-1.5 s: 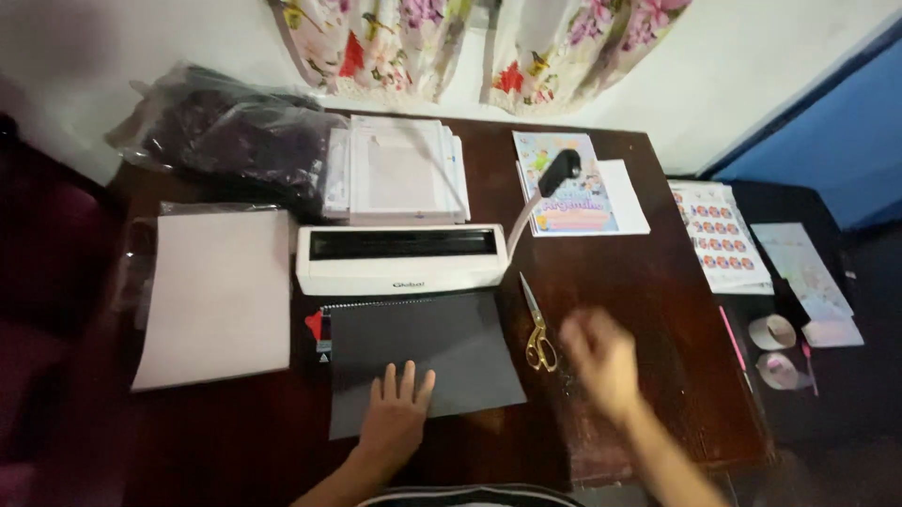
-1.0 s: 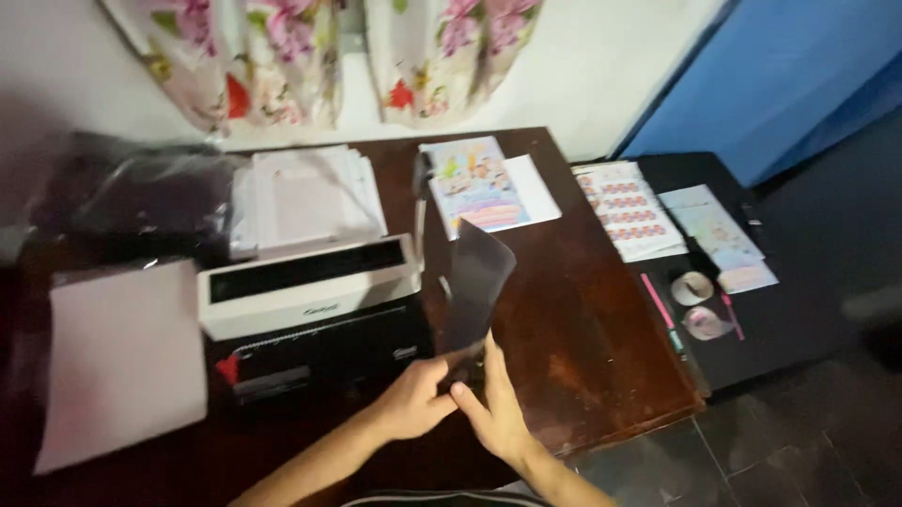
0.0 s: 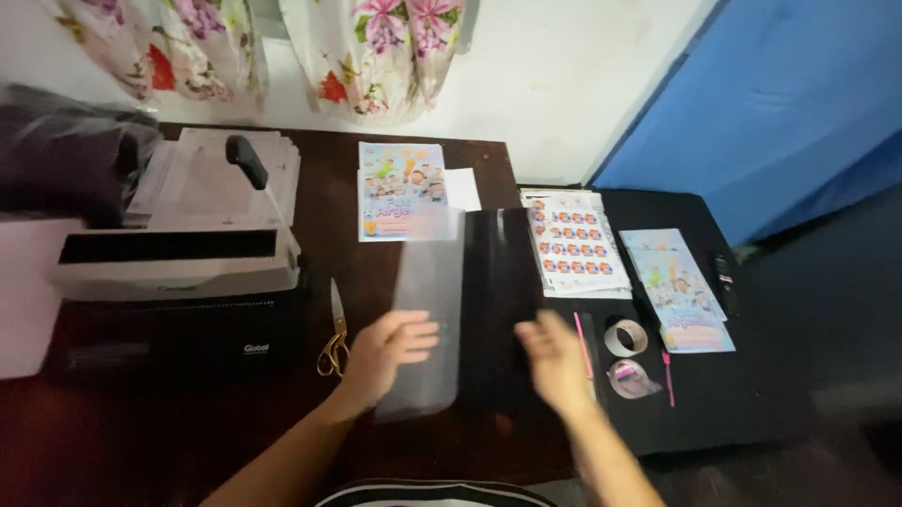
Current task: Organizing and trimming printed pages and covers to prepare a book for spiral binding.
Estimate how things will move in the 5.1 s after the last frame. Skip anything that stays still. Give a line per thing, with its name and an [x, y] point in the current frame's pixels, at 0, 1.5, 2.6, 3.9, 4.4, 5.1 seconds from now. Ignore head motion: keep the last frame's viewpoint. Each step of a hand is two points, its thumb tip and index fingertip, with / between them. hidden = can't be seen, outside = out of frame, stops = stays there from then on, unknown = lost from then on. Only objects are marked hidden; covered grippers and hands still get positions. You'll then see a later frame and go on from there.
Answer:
black cover sheet: [500, 307] [499, 354] stops
clear plastic cover sheet: [426, 303] hidden [377, 355] [403, 293] stops
gold-handled scissors: [337, 335] [427, 338] [640, 334] hidden hidden [650, 402]
colorful Futbol Argentino cover with front pages: [403, 190] [403, 190] [403, 190] [403, 186] [411, 173] [354, 356]
right hand: [524, 328]/[538, 339] [430, 307]/[441, 295] [588, 285]/[602, 285] [425, 218]/[450, 211] [454, 187]/[464, 190] [330, 439]/[351, 408]

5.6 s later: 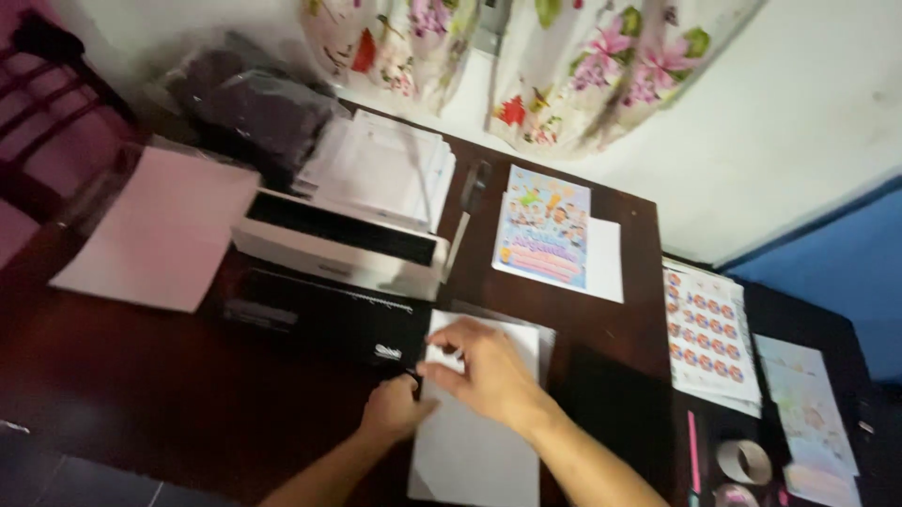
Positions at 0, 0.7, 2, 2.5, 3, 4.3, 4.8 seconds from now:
colorful Futbol Argentino cover with front pages: [476, 411] [495, 412] [495, 412] [495, 412] [487, 402] [604, 449] [703, 458]
stack of printed activity pages: [383, 169] [382, 173] [564, 339] [678, 469] [609, 440] [589, 453] [664, 441]
left hand: [438, 405]/[421, 398] [342, 204]/[344, 199] [488, 323]/[489, 303] [617, 437]/[612, 409] [439, 424]/[404, 395] [607, 487]/[605, 454] [611, 414]/[613, 394]
right hand: [426, 366]/[436, 341] [406, 191]/[434, 193] [577, 385]/[589, 363] [668, 492]/[682, 479] [632, 469]/[631, 459] [612, 467]/[606, 456] [662, 470]/[670, 447]

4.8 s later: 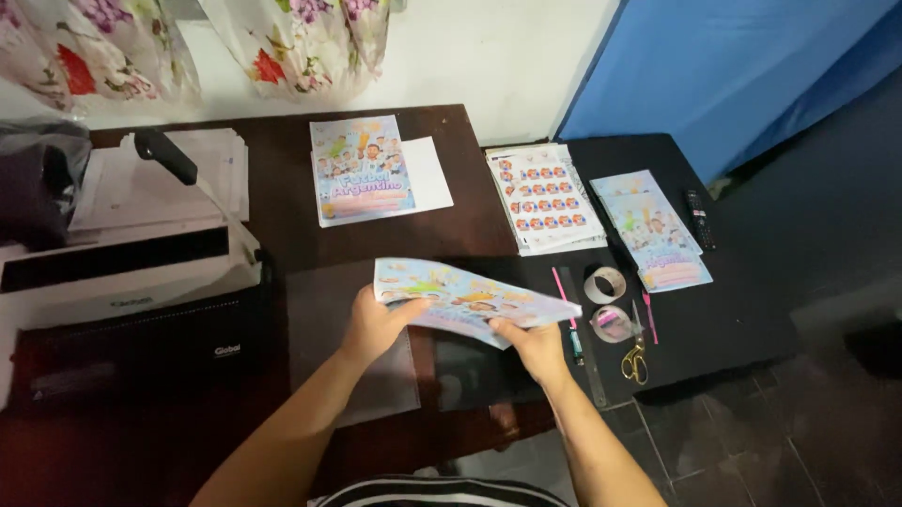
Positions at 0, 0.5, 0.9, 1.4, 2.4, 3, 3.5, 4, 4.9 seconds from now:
colorful Futbol Argentino cover with front pages: [472, 300] [462, 308] [465, 313] [463, 310] [487, 329] [481, 332] [481, 332] [484, 329] [212, 320]
stack of printed activity pages: [476, 303] [472, 306] [473, 311] [469, 309] [490, 336] [481, 339] [481, 338] [485, 335] [462, 337]
left hand: [421, 304]/[421, 286] [424, 307]/[414, 284] [419, 313]/[413, 291] [416, 314]/[417, 298] [451, 344]/[434, 324] [447, 348]/[424, 314] [445, 350]/[421, 315] [445, 349]/[423, 315] [152, 327]/[150, 313]
right hand: [493, 327]/[495, 306] [485, 332]/[486, 313] [484, 336]/[489, 315] [480, 340]/[487, 317] [511, 348]/[523, 338] [509, 341]/[528, 323] [512, 328]/[531, 325] [520, 325]/[530, 327] [393, 301]/[394, 278]

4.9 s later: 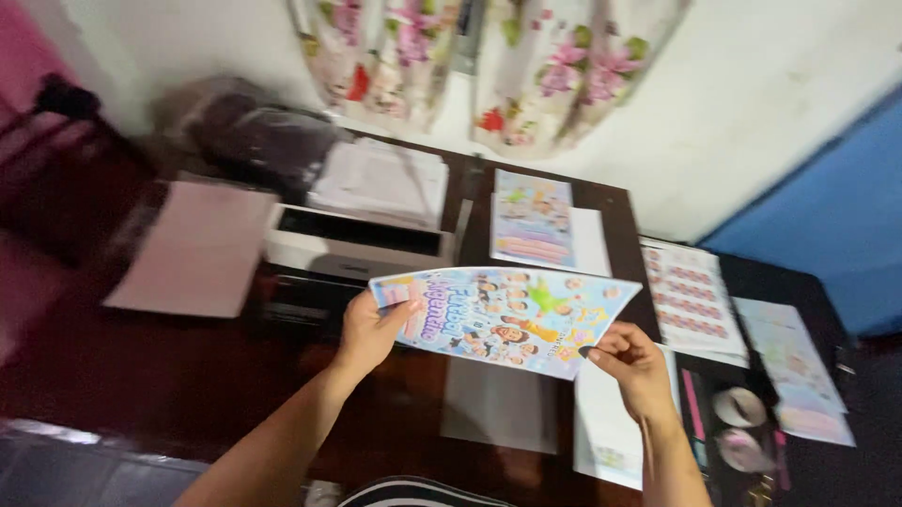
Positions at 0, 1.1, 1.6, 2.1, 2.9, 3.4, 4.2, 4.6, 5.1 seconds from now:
colorful Futbol Argentino cover with front pages: [500, 318] [378, 337] [356, 337] [346, 329] [375, 326] [369, 326] [361, 328] [357, 326] [350, 323]
left hand: [412, 304]/[413, 291] [309, 349]/[305, 318] [293, 352]/[283, 317] [279, 334]/[266, 308] [301, 348]/[299, 317] [295, 344]/[291, 318] [281, 347]/[276, 323] [275, 349]/[265, 323] [320, 369]/[313, 310]
right hand: [594, 353]/[601, 333] [442, 362]/[457, 350] [419, 351]/[436, 335] [413, 349]/[436, 329] [439, 349]/[453, 329] [435, 348]/[449, 326] [427, 349]/[443, 327] [422, 349]/[444, 328] [420, 347]/[441, 325]

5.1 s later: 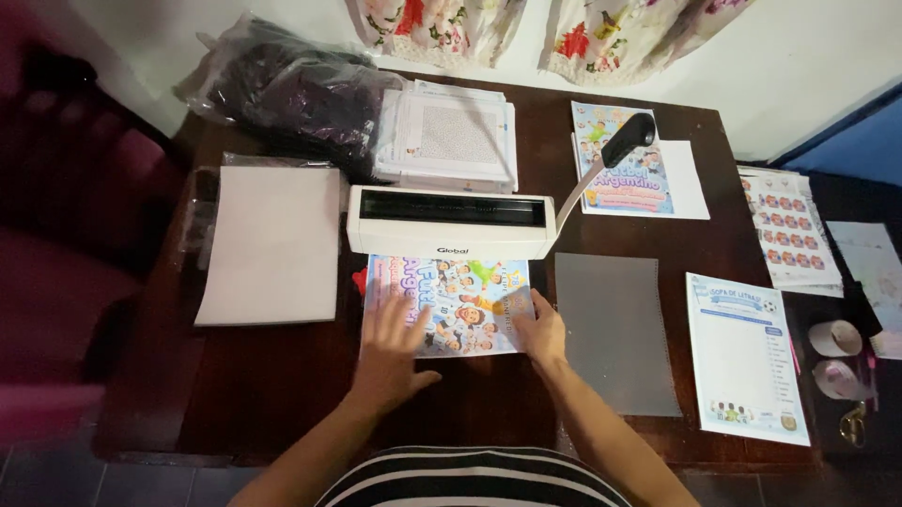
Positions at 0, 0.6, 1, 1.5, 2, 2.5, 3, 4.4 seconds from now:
colorful Futbol Argentino cover with front pages: [448, 304] [442, 306] [435, 305] [434, 302] [444, 306] [447, 308] [568, 355] [601, 329]
binding machine lever with black grip: [629, 139] [629, 139] [594, 140] [574, 338] [579, 351] [615, 141] stops
left hand: [436, 361]/[418, 301] [419, 351]/[437, 298] [417, 354]/[434, 298] [416, 345]/[434, 296] [426, 356]/[443, 295] [427, 347]/[442, 303] [480, 376]/[485, 362] [583, 362]/[569, 330]
right hand: [520, 319]/[535, 292] [523, 291]/[542, 280] [570, 97]/[554, 130] [545, 366]/[540, 356] [546, 375]/[545, 363] [595, 104]/[610, 108] [621, 419]/[627, 399] [749, 386]/[769, 377]

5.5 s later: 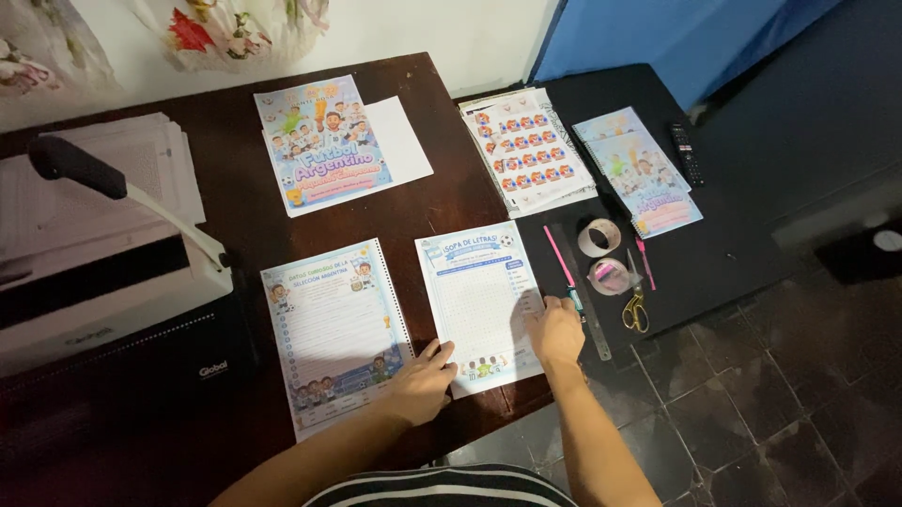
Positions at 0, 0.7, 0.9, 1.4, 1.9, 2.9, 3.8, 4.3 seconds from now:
left hand: [438, 398]/[449, 365] [446, 388]/[452, 364] [445, 343]/[442, 324] [440, 327]/[434, 320] [443, 335]/[437, 322] [453, 362]/[444, 322] [458, 374]/[458, 330] [461, 375]/[457, 331]
right hand: [528, 315]/[547, 302] [525, 310]/[546, 300] [524, 312]/[544, 301] [524, 314]/[544, 301] [522, 315]/[544, 302] [544, 305]/[551, 303] stops

